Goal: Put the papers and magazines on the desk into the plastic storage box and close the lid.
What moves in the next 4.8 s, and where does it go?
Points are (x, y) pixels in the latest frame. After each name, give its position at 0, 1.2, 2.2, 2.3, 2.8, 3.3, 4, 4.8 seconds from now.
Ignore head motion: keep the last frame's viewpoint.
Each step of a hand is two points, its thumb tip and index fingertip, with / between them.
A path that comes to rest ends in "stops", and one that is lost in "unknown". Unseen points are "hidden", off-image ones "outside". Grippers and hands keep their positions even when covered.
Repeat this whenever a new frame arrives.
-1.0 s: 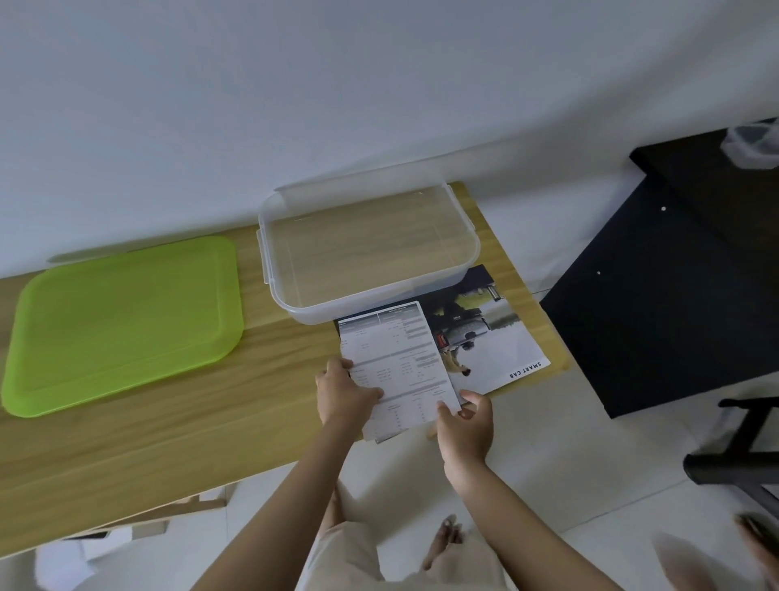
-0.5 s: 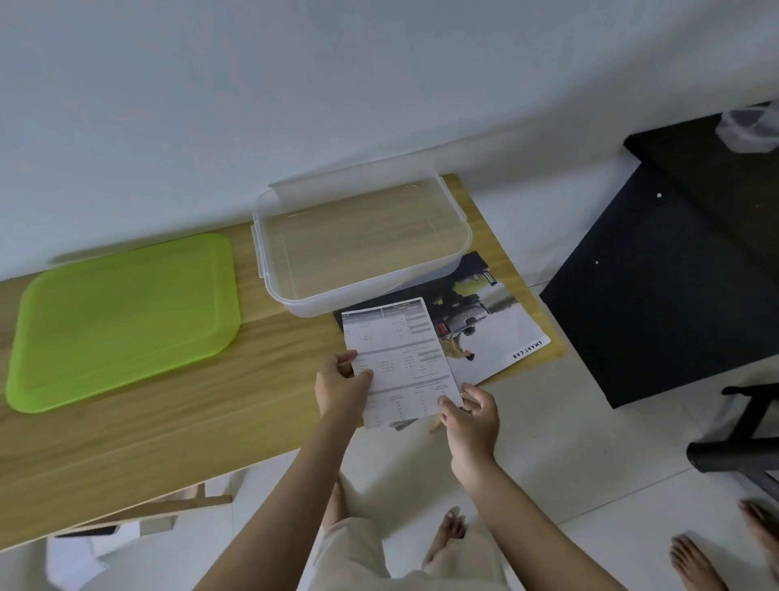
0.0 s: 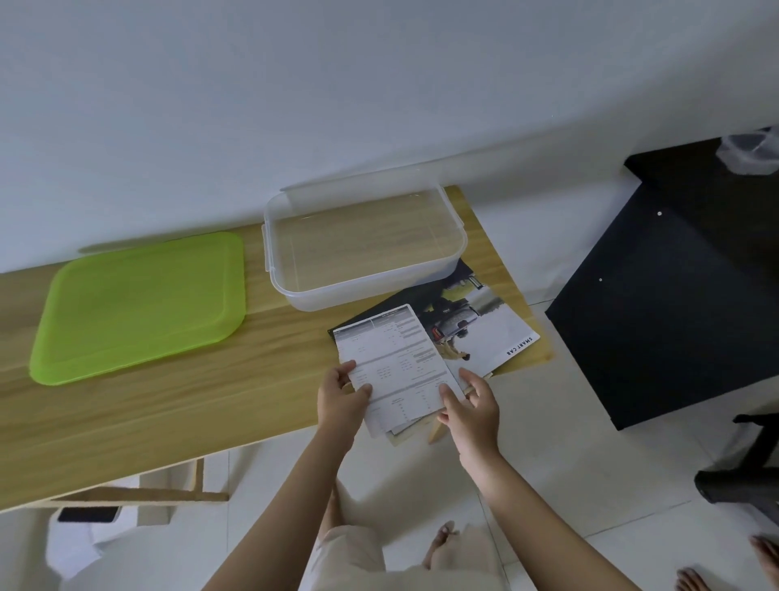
stack of papers and magazines: (431, 347) (385, 248) (364, 245) stops
green plastic lid: (142, 306) (142, 306) (142, 306) (142, 306) (142, 306) (149, 302) (134, 291) (358, 229)
left hand: (369, 387)/(356, 365) (301, 270)/(293, 253) (319, 250)/(298, 231) (318, 246)/(297, 227) (238, 280)/(217, 263) (55, 337)/(37, 327) (29, 330)/(11, 313) (277, 246)/(256, 232)
right hand: (443, 386)/(458, 370) (380, 276)/(416, 254) (350, 259)/(388, 235) (351, 256)/(390, 233) (269, 275)/(274, 247) (201, 302)/(232, 278) (178, 267)/(208, 240) (415, 205)/(437, 189)

